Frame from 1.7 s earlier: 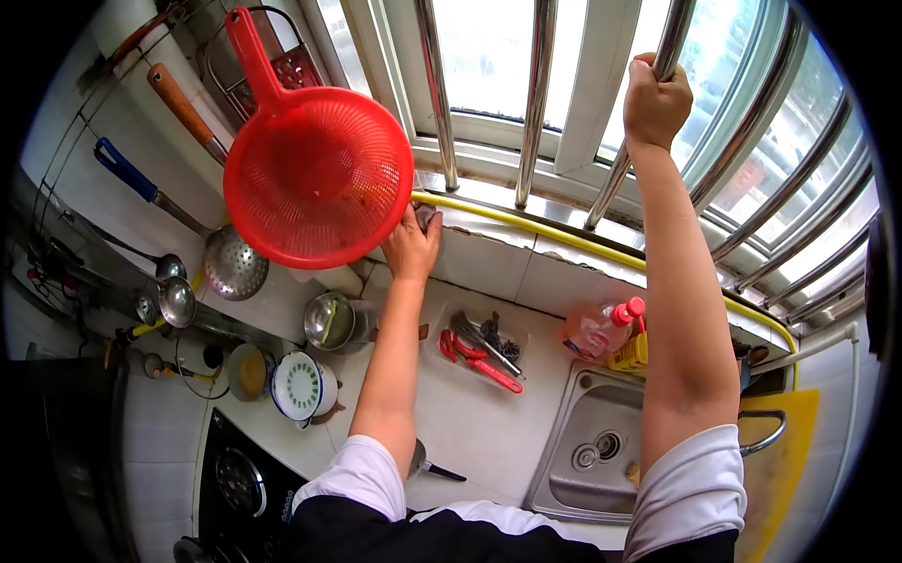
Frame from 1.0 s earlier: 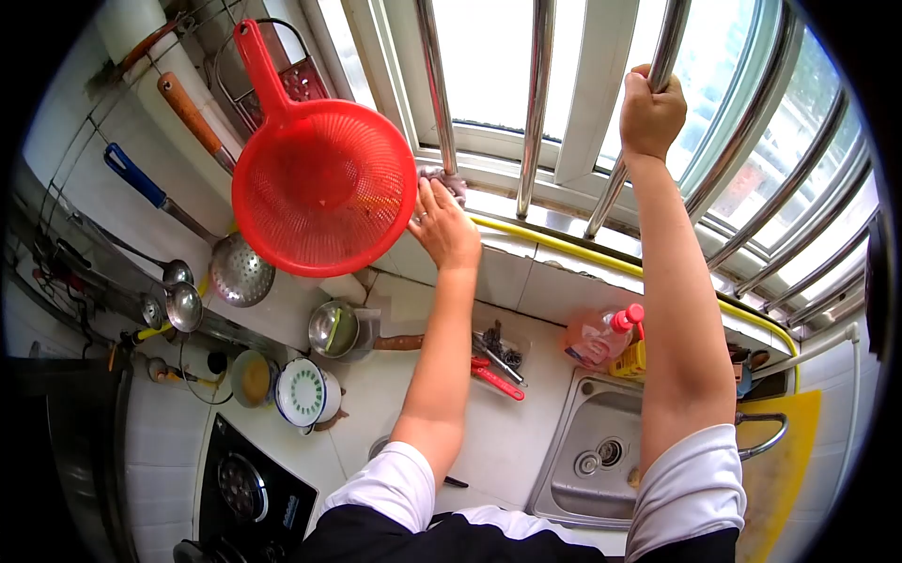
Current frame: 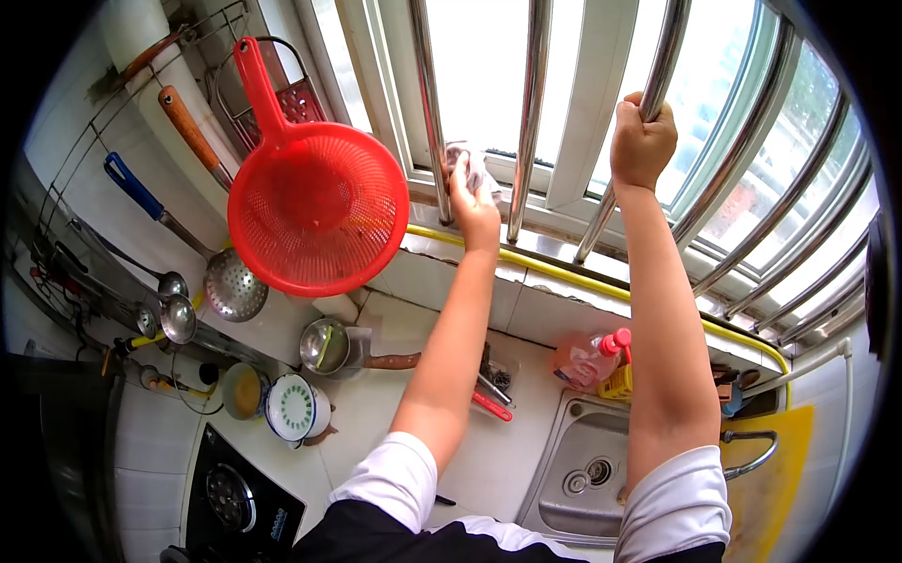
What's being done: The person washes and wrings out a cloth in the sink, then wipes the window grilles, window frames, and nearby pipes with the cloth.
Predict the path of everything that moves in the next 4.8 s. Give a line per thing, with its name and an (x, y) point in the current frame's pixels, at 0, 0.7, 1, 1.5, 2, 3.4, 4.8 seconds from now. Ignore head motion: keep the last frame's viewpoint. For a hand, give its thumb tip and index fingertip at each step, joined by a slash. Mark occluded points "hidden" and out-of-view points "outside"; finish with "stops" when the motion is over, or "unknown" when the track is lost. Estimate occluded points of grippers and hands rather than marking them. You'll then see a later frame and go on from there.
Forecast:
gray cleaning cloth: (472, 167) (459, 166) (519, 180) (491, 181) (541, 226) (317, 546) (404, 555)
left hand: (479, 179)/(466, 156) (473, 182)/(465, 171) (509, 193)/(520, 188) (492, 201)/(500, 186) (557, 254)/(565, 244) (311, 541)/(292, 529) outside
right hand: (627, 108)/(626, 110) (628, 108)/(626, 110) (628, 109)/(627, 111) (629, 109)/(628, 113) (628, 104)/(630, 106) (316, 549)/(287, 541) outside/(405, 530)

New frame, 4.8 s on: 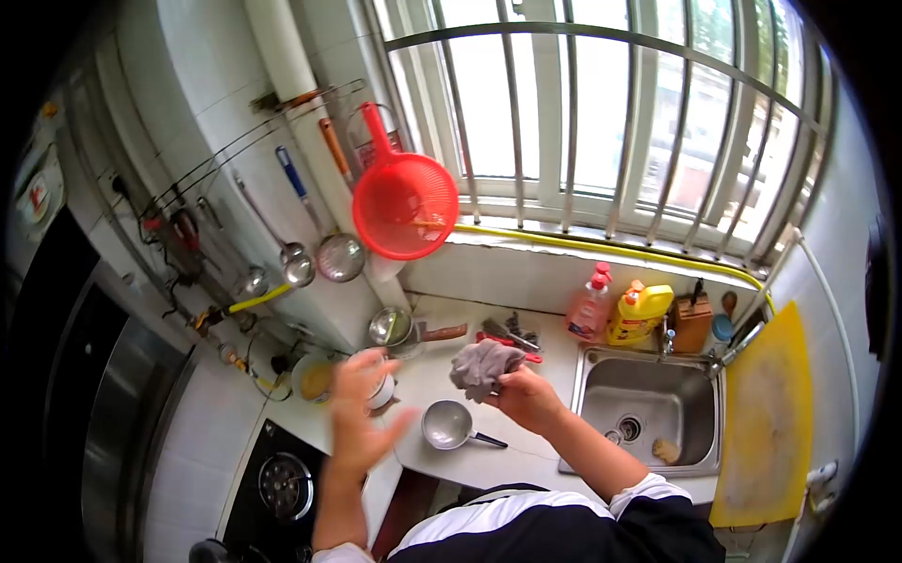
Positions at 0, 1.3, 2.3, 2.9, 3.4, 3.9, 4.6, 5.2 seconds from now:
gray cleaning cloth: (483, 367) (634, 218) (549, 237) (547, 236) (812, 277) (813, 236) (811, 116) (811, 119)
left hand: (419, 410)/(394, 365) (529, 121)/(518, 134) (526, 121)/(518, 132) (523, 123)/(516, 129) (522, 123)/(512, 132) (518, 127)/(501, 120) (719, 111)/(727, 88) (708, 97)/(716, 77)
right hand: (504, 378)/(482, 351) (637, 216)/(638, 204) (535, 263)/(548, 234) (551, 229)/(549, 225) (816, 273)/(818, 268) (826, 232)/(824, 228) (811, 116)/(814, 112) (808, 116)/(811, 113)

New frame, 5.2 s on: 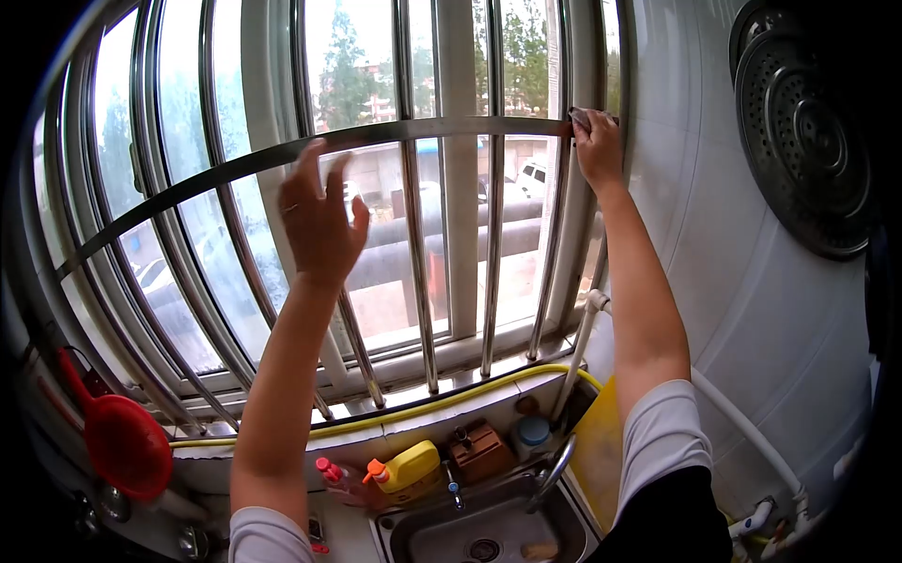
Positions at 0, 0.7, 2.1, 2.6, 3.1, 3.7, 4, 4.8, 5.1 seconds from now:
gray cleaning cloth: (581, 120) (515, 102) (395, 108) (324, 116) (249, 100) (229, 167) (209, 198) (152, 172) (204, 163)
left hand: (351, 198)/(342, 162) (330, 194)/(314, 189) (333, 198)/(310, 193) (194, 277)/(171, 236) (165, 238)/(120, 205) (155, 255)/(120, 208) (144, 244)/(131, 211) (194, 184)/(178, 163) (228, 177)/(210, 175)
right hand: (574, 119)/(580, 111) (514, 97)/(524, 112) (348, 147)/(353, 121) (318, 105)/(342, 117) (216, 121)/(233, 97) (213, 167)/(240, 154) (207, 134)/(209, 148) (266, 153)/(289, 93) (213, 204)/(239, 163)

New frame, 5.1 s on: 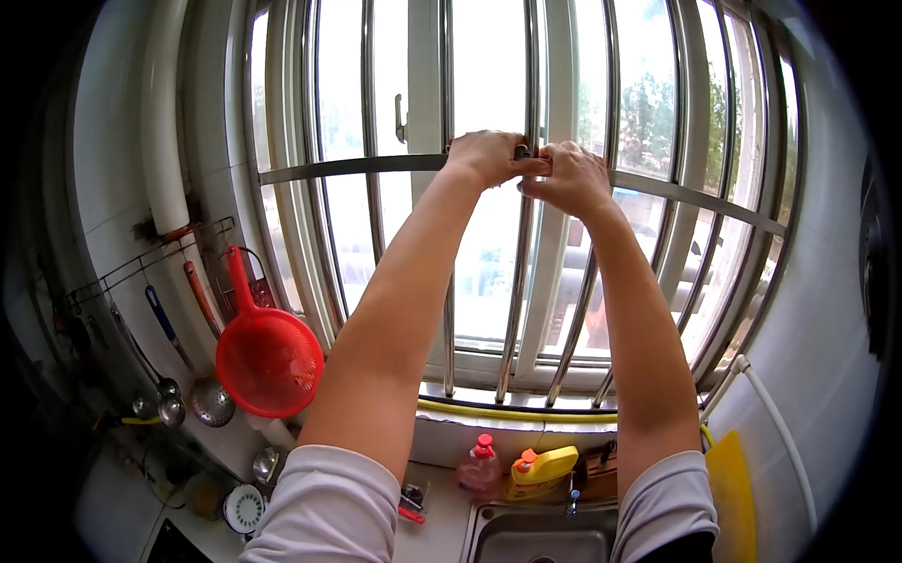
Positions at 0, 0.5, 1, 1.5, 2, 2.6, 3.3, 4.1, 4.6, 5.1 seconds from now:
gray cleaning cloth: (519, 151) (385, 143) (376, 153) (377, 104) (350, 140) (282, 145) (284, 182) (350, 342) (363, 229) (396, 355)
left hand: (552, 175)/(513, 162) (431, 166)/(431, 152) (462, 149)/(434, 156) (383, 110)/(348, 87) (342, 140)/(341, 138) (287, 155)/(294, 142) (307, 180)/(280, 171) (357, 346)/(336, 340) (395, 211)/(352, 188) (403, 364)/(385, 350)
right hand: (526, 189)/(546, 165) (516, 193)/(542, 162) (518, 191)/(546, 163) (517, 190)/(547, 162) (518, 190)/(548, 157) (519, 187)/(546, 156) (521, 188)/(546, 157) (432, 249)/(463, 215) (438, 246)/(466, 231) (441, 245)/(464, 233)

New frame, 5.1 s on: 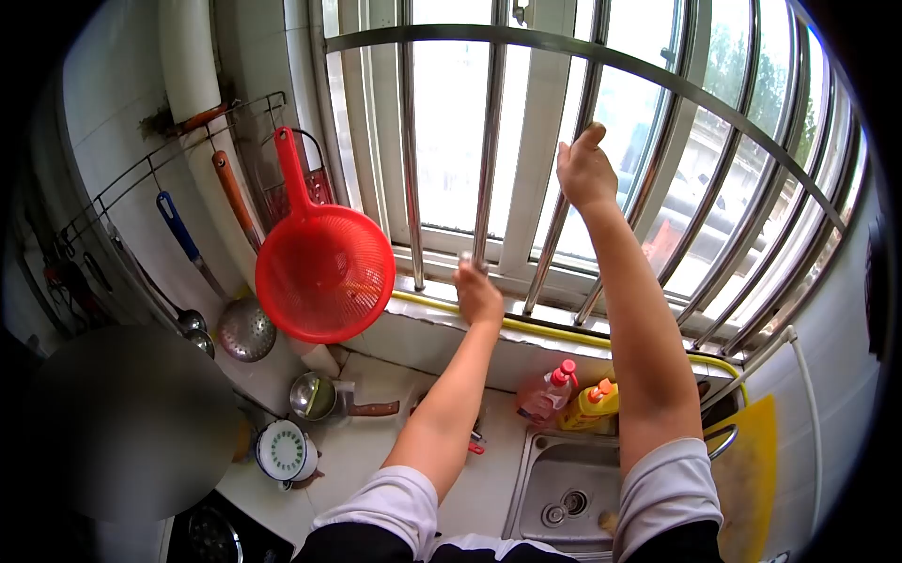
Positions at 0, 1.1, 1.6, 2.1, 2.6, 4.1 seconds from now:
gray cleaning cloth: (472, 265) (536, 278) (589, 188) (638, 203) (579, 308) (660, 270)
left hand: (479, 275)/(461, 258) (542, 289)/(527, 265) (606, 205)/(594, 172) (644, 219)/(627, 189) (585, 299)/(582, 292) (670, 138)/(657, 136)
right hand: (563, 143)/(591, 136) (652, 174)/(651, 175) (701, 197)/(724, 187) (697, 200)/(709, 200) (701, 207)/(710, 203) (656, 268)/(675, 263)

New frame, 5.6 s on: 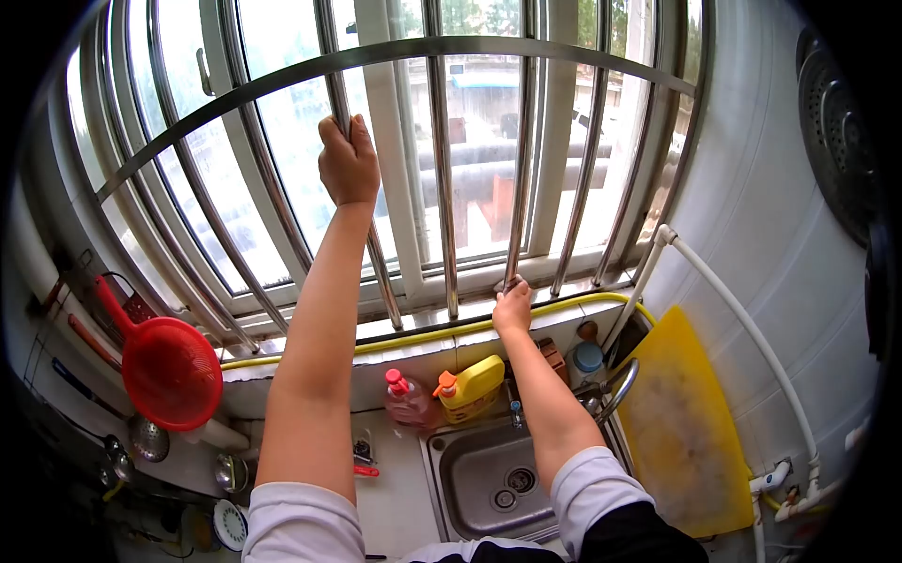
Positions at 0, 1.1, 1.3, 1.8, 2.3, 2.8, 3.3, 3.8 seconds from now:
gray cleaning cloth: (507, 286) (570, 252) (573, 283) (650, 108) (617, 235) (624, 242) (692, 241) (658, 270)
right hand: (499, 292)/(518, 281) (555, 257)/(578, 247) (560, 271)/(566, 265) (638, 110)/(659, 108) (605, 237)/(624, 233) (617, 251)/(633, 235) (652, 225)/(660, 217) (630, 279)/(631, 275)

